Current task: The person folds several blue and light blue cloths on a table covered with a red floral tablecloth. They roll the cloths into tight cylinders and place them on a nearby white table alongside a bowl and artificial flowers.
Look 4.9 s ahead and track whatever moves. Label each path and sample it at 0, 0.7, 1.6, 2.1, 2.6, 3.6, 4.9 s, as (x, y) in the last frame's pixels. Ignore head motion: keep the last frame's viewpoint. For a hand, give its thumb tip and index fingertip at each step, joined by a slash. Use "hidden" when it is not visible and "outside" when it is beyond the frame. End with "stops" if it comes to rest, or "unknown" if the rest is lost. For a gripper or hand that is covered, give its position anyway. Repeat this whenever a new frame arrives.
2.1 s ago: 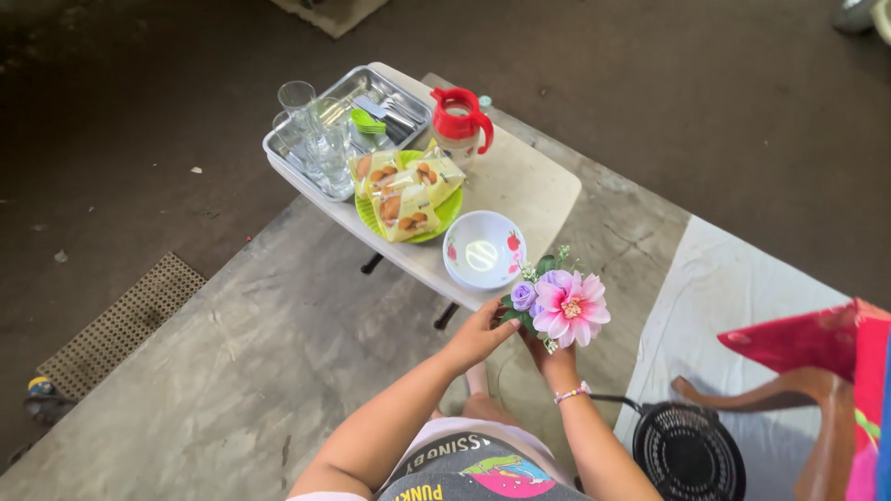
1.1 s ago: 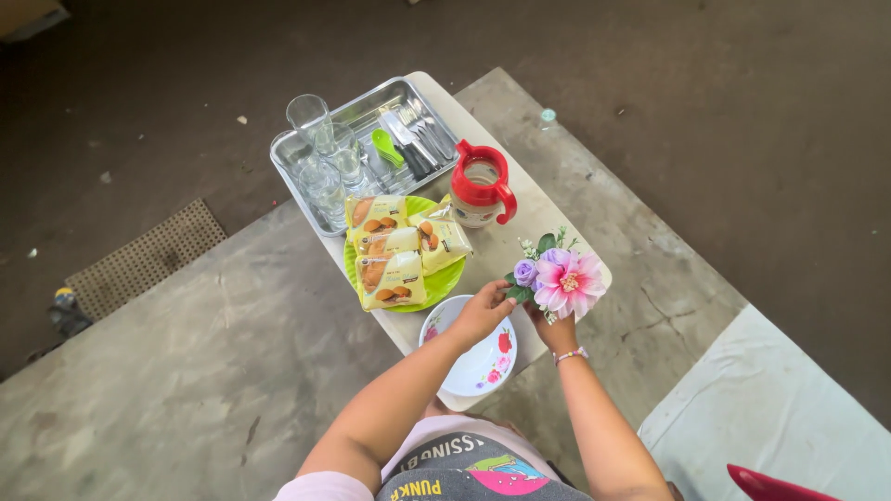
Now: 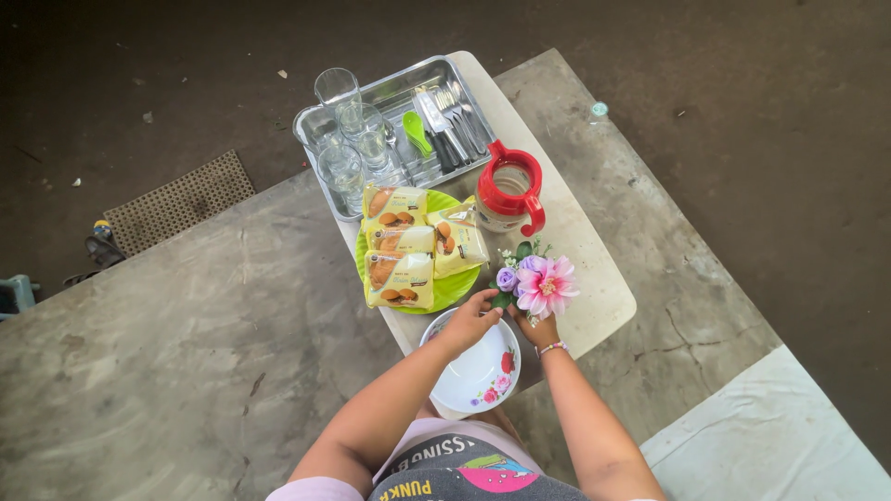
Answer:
left hand: (500, 311)/(496, 292) (499, 321)/(491, 297) (446, 437)/(459, 404) outside outside outside outside
right hand: (497, 300)/(526, 285) (521, 319)/(547, 291) (498, 461)/(527, 450) outside outside outside outside

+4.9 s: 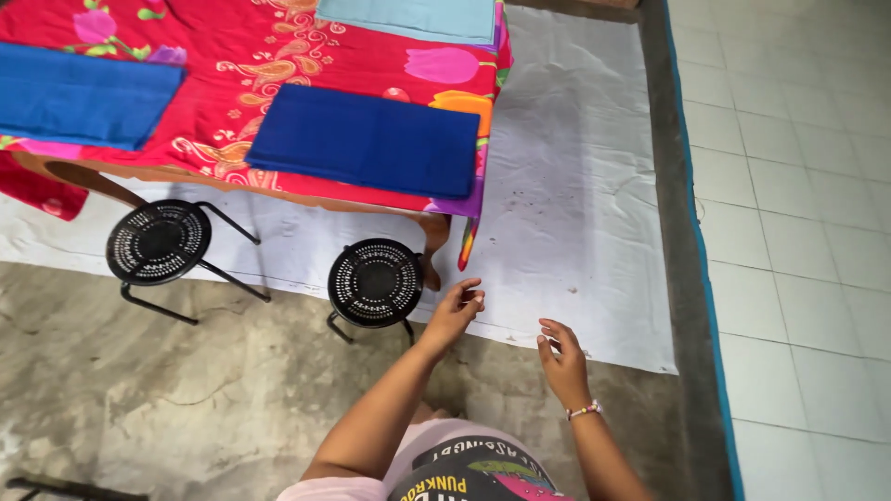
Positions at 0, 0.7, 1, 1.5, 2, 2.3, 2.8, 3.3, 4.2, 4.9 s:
left hand: (480, 299)/(478, 280) (503, 213)/(499, 201) (496, 181)/(488, 173) (493, 169)/(479, 158) (485, 181)/(473, 164) (482, 181)/(476, 163) (482, 188)/(473, 170) (480, 189)/(467, 175) (460, 175)/(452, 167) (444, 194)/(438, 191)
right hand: (540, 336)/(540, 321) (557, 240)/(555, 227) (546, 200)/(543, 187) (555, 167)/(545, 158) (532, 158)/(519, 152) (504, 158)/(489, 150) (490, 162)/(475, 153) (483, 166)/(475, 157) (470, 139)/(458, 145) (465, 129)/(459, 133)

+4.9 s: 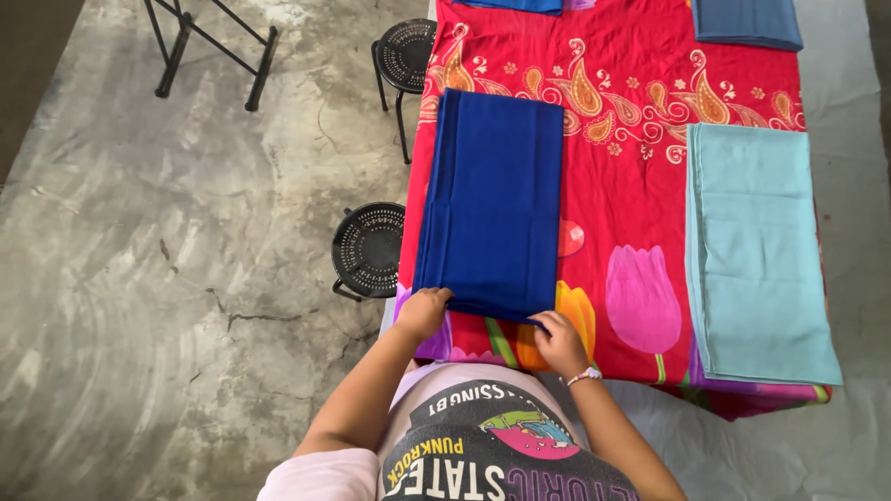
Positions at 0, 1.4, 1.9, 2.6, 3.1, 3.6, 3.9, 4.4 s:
left hand: (442, 302)/(449, 296) (434, 274)/(428, 270) (467, 287)/(473, 263) (461, 302)/(468, 278) (468, 306)/(471, 280) (448, 297)/(463, 277) (436, 292)/(451, 271) (428, 282)/(434, 266)
right hand: (534, 326)/(527, 317) (537, 288)/(543, 281) (508, 295)/(506, 276) (503, 307)/(494, 284) (513, 302)/(503, 282) (533, 305)/(516, 284) (543, 307)/(525, 283) (544, 301)/(531, 283)

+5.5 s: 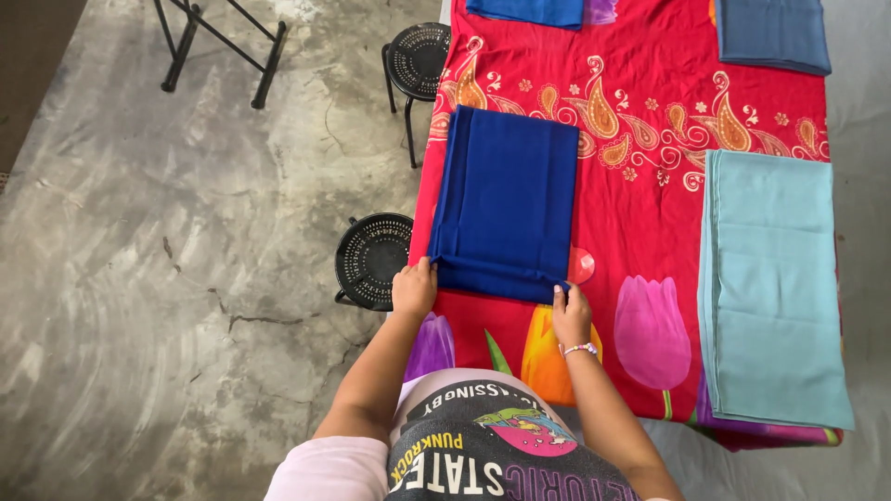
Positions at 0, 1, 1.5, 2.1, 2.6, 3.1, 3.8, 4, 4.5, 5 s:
left hand: (435, 264)/(428, 265) (441, 256)/(426, 231) (491, 290)/(500, 266) (476, 285)/(478, 254) (466, 282)/(481, 258) (465, 276)/(483, 252) (442, 271)/(457, 249) (441, 272)/(456, 250) (439, 280)/(454, 259) (438, 285)/(450, 273)
right hand: (557, 286)/(563, 282) (556, 279)/(573, 264) (496, 291)/(498, 262) (503, 289)/(501, 263) (521, 287)/(503, 265) (511, 282)/(504, 260) (547, 293)/(529, 262) (547, 294)/(529, 264) (547, 302)/(529, 274) (546, 309)/(531, 285)

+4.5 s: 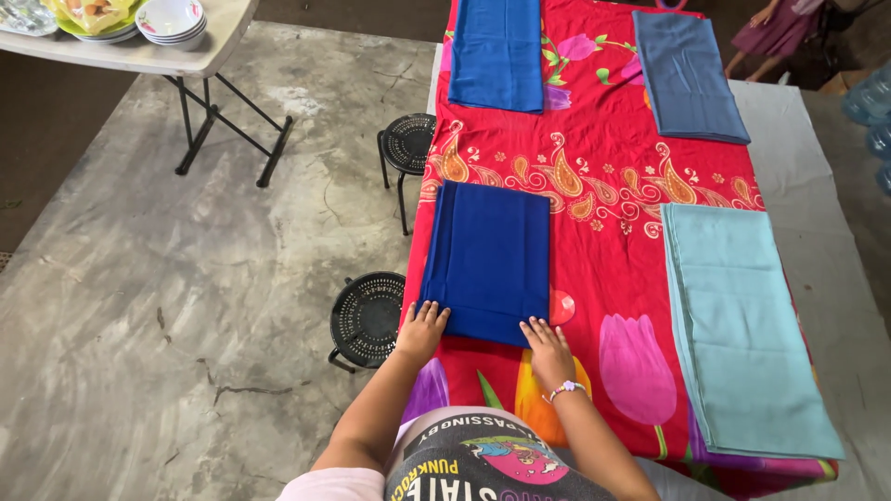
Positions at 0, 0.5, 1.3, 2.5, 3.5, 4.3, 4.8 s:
left hand: (436, 328)/(449, 308) (435, 333)/(446, 321) (437, 323)/(434, 315) (430, 300)/(425, 302) (481, 331)/(486, 303) (463, 323)/(469, 291) (457, 319)/(468, 285)
right hand: (538, 347)/(520, 320) (539, 353)/(522, 330) (542, 343)/(534, 332) (542, 319)/(547, 326) (489, 325)/(489, 297) (517, 324)/(507, 295) (510, 322)/(508, 297)

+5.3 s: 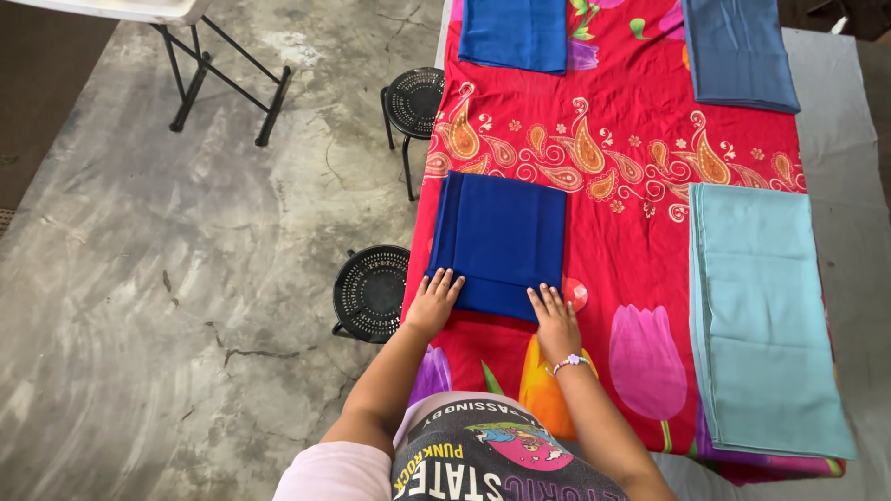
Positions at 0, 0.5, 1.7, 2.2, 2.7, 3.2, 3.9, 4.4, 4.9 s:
dark navy blue cloth: (497, 245) (496, 253) (494, 268) (495, 266) (495, 262) stops
left hand: (445, 300)/(464, 276) (441, 306)/(460, 283) (447, 313)/(446, 303) (442, 295)/(437, 282) (438, 279)/(424, 269) (482, 306)/(490, 277) (478, 311)/(480, 275) (477, 312)/(479, 276) (458, 303)/(474, 278)
right hand: (547, 321)/(528, 286) (544, 330)/(526, 295) (543, 328)/(537, 317) (547, 314)/(548, 306) (550, 300)/(565, 296) (504, 304)/(505, 279) (491, 312)/(496, 279) (511, 309)/(498, 283) (520, 312)/(505, 286)

